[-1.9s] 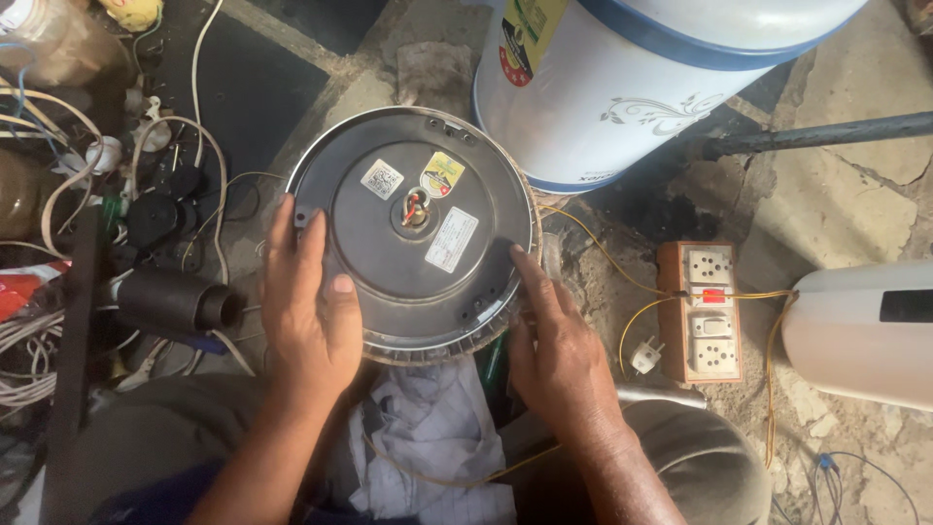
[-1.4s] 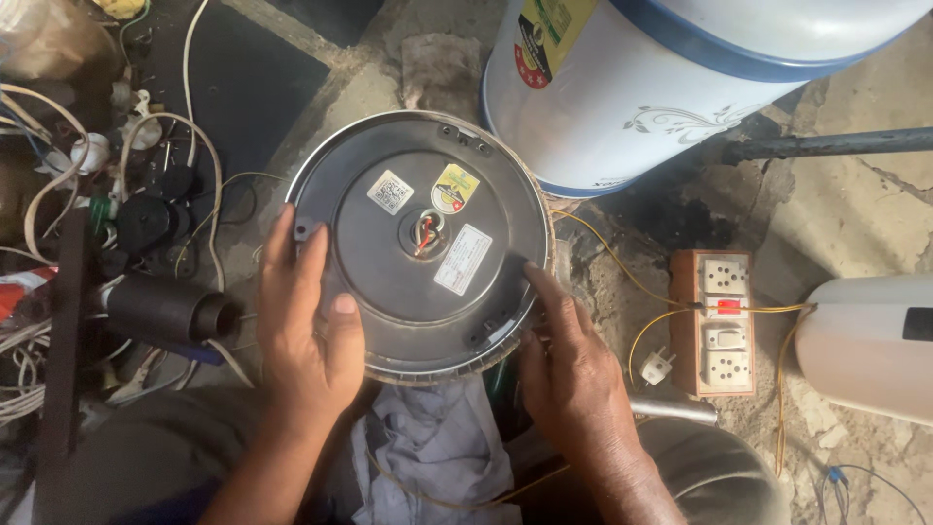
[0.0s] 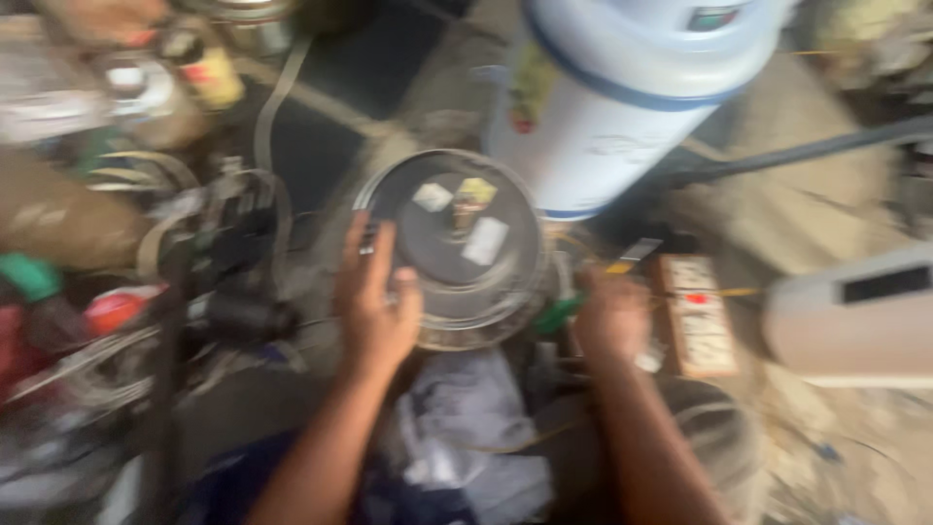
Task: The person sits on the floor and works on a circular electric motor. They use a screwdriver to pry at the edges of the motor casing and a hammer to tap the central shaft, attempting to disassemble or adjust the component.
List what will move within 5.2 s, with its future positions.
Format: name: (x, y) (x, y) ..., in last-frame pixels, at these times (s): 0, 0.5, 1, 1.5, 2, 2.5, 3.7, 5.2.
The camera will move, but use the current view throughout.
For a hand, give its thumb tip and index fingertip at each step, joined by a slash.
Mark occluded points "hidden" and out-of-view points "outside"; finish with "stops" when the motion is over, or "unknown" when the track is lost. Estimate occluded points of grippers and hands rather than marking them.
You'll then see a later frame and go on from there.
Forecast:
green-handled screwdriver with yellow shaft: (580, 299) (575, 306) (558, 331) (532, 338) (531, 361) stops
translucent green screwdriver with steel shaft: hidden hidden hidden hidden hidden (292, 324) (600, 291) (594, 316)
left hand: (405, 270)/(387, 222) (405, 274)/(379, 224) (419, 276)/(390, 227) (280, 215)/(274, 200) (239, 240)/(234, 233) (255, 293)/(257, 283) (459, 333)/(380, 250) (446, 336)/(385, 248)
right hand: (591, 302)/(587, 284) (568, 317)/(591, 298) (557, 346)/(568, 327) (540, 352)/(533, 327) (533, 370)/(531, 342) (522, 383)/(524, 362) (570, 301)/(570, 286) (565, 318)/(564, 294)

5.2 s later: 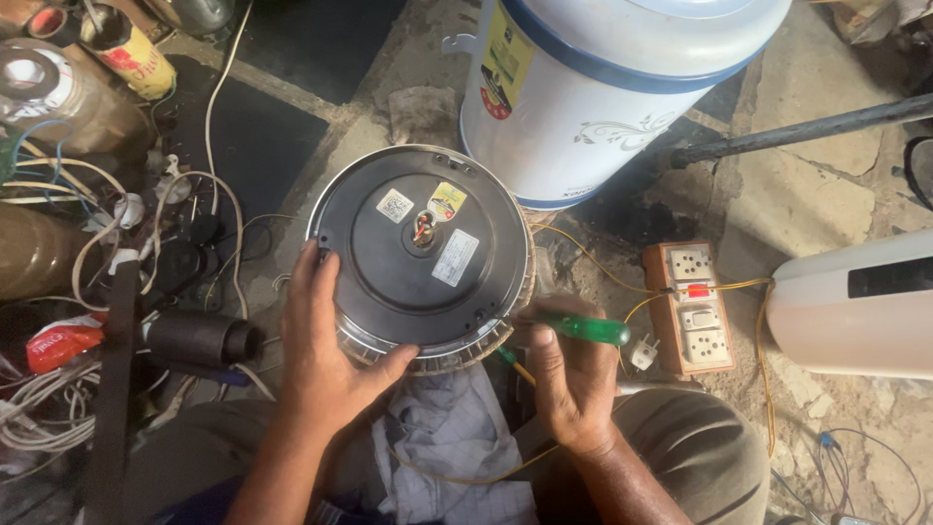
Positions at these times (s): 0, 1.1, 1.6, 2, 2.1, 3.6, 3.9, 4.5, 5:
round grey electric motor: (418, 257) (417, 253) (415, 256) (425, 255) (425, 254) (421, 251) (423, 251) (420, 232) (420, 232)
translucent green screwdriver with steel shaft: (577, 328) (583, 316) (570, 324) (530, 322) (553, 307) (600, 310) (612, 309) (541, 423) (477, 488)
left hand: (410, 349)/(328, 252) (410, 345)/(331, 247) (405, 347)/(325, 250) (410, 348)/(327, 253) (408, 349)/(326, 256) (402, 345)/(329, 256) (404, 345)/(333, 257) (349, 330)/(249, 278) (385, 381)/(315, 338)
right hand: (543, 332)/(544, 301) (555, 317)/(558, 288) (538, 325)/(539, 299) (507, 326)/(507, 303) (519, 316)/(521, 294) (569, 312)/(569, 288) (584, 309)/(584, 284) (540, 450)/(539, 431) outside

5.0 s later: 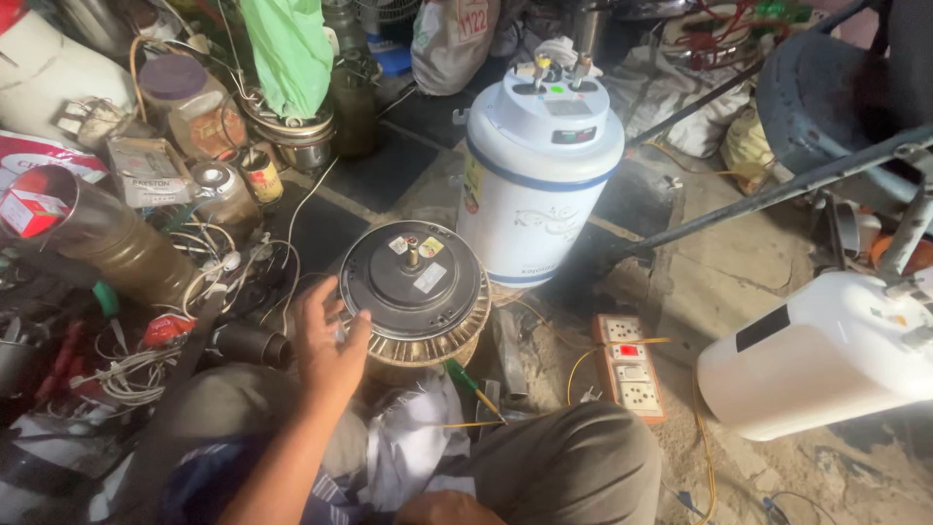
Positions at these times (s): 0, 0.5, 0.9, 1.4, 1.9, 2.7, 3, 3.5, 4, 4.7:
translucent green screwdriver with steel shaft: (434, 453) (386, 506) (385, 503) (379, 497) (382, 477) (385, 451) stops
short cylindrical steel punch: hidden hidden hidden hidden (347, 477) (412, 363) (411, 338) (404, 201) (410, 210) (414, 207)
thick flattened metal bar: (510, 350) (510, 350) (510, 350) (510, 350) (510, 350) (510, 350) (510, 350) (510, 350) (486, 324) (496, 302)
left hand: (366, 317)/(334, 280) (272, 257)/(261, 245) (291, 278)/(294, 276) (305, 299)/(303, 295) (248, 278)/(246, 274) (368, 308)/(377, 303) (400, 346)/(410, 320) (412, 215)/(409, 201) (418, 221)/(416, 203) (421, 221)/(418, 204)
right hand: (413, 524)/(405, 523) (405, 508)/(410, 493) (381, 467)/(398, 470) (372, 464)/(393, 464) (371, 495)/(367, 453) (416, 333)/(436, 312) (442, 321)/(439, 310) (498, 347)/(525, 322) (481, 357)/(510, 335) (505, 328)/(519, 339)

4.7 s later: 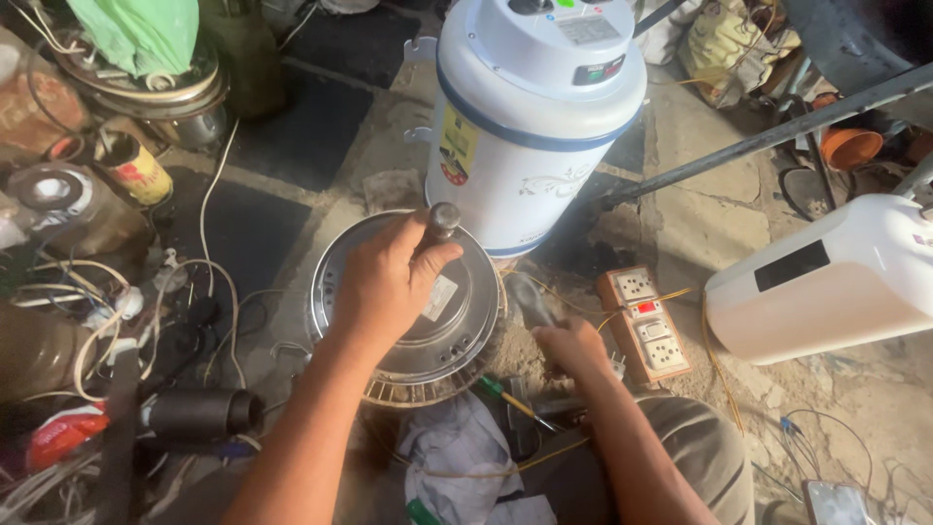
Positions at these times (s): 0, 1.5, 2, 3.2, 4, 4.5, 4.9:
short cylindrical steel punch: (440, 223) (390, 242) (393, 238) (452, 222) (433, 221) (356, 210) (390, 224)
thick flattened metal bar: (535, 309) (537, 180) (640, 60) (560, 200) (494, 236) (542, 194) (524, 171)
left hand: (458, 245)/(444, 216) (404, 256)/(392, 232) (410, 251)/(394, 223) (462, 244)/(454, 215) (452, 246)/(442, 220) (386, 229)/(368, 209) (407, 243)/(392, 222)
right hand: (538, 330)/(551, 334) (539, 252)/(569, 201) (549, 167)/(597, 92) (556, 263)/(587, 214) (533, 289)/(540, 231) (543, 258)/(566, 212) (536, 233)/(566, 185)

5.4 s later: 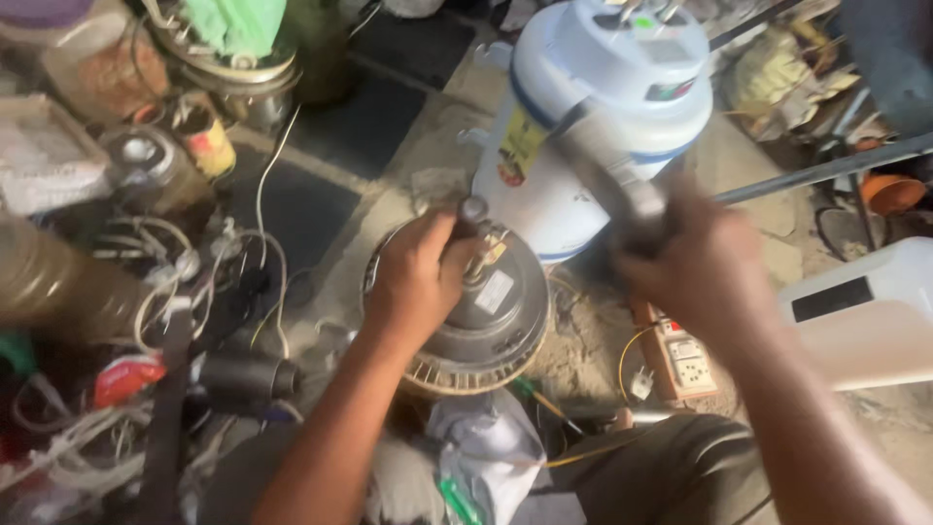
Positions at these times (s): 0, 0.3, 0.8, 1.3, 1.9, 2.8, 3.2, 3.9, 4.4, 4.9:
short cylindrical steel punch: (471, 217) (478, 228) (521, 232) (519, 222) (509, 493) hidden hidden hidden hidden hidden
thick flattened metal bar: (609, 175) (665, 204) (691, 241) (591, 234) (551, 315) hidden hidden hidden hidden hidden
left hand: (476, 240)/(464, 218) (501, 251)/(486, 224) (526, 257)/(519, 227) (525, 250)/(517, 221) (500, 518)/(483, 495) (399, 314)/(375, 268) (388, 311)/(374, 265) (394, 313)/(378, 272) stops
right hand: (605, 253)/(640, 221) (633, 262)/(673, 240) (652, 294)/(688, 274) (631, 285)/(659, 239) (556, 347)/(577, 332) (559, 318)/(542, 292) (551, 319)/(531, 298) (548, 316)/(528, 288) stops

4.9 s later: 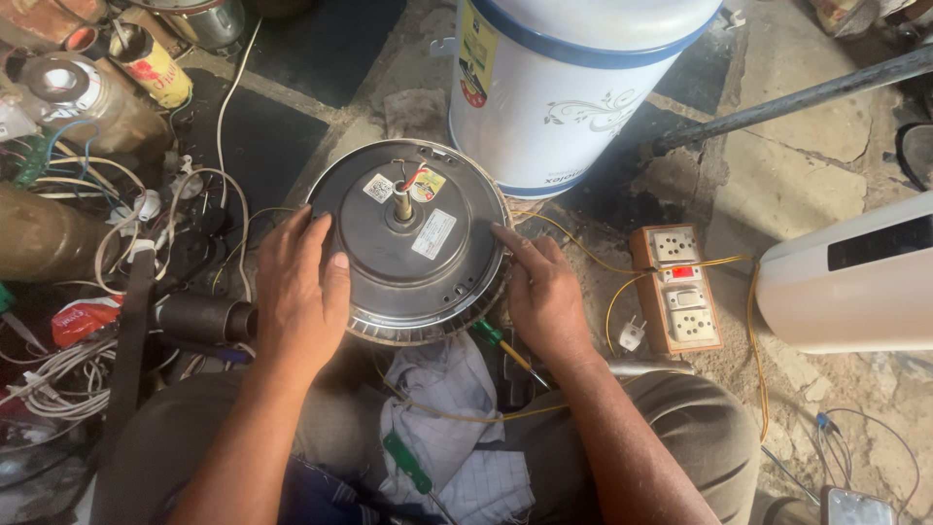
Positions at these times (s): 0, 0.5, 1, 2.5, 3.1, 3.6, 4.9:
green-handled screwdriver with yellow shaft: (507, 349) (507, 349) (507, 349) (507, 349) (483, 331) (488, 336) (587, 226)
left hand: (343, 260)/(325, 217) (339, 259)/(326, 218) (335, 254)/(325, 214) (334, 245)/(330, 224) (339, 254)/(326, 229) (346, 264)/(328, 228) (364, 274)/(336, 235)
right hand: (522, 267)/(499, 225) (520, 270)/(500, 222) (517, 270)/(498, 223) (567, 263)/(570, 246) (483, 339)/(499, 317) (492, 343)/(501, 318) (587, 230)/(579, 235)

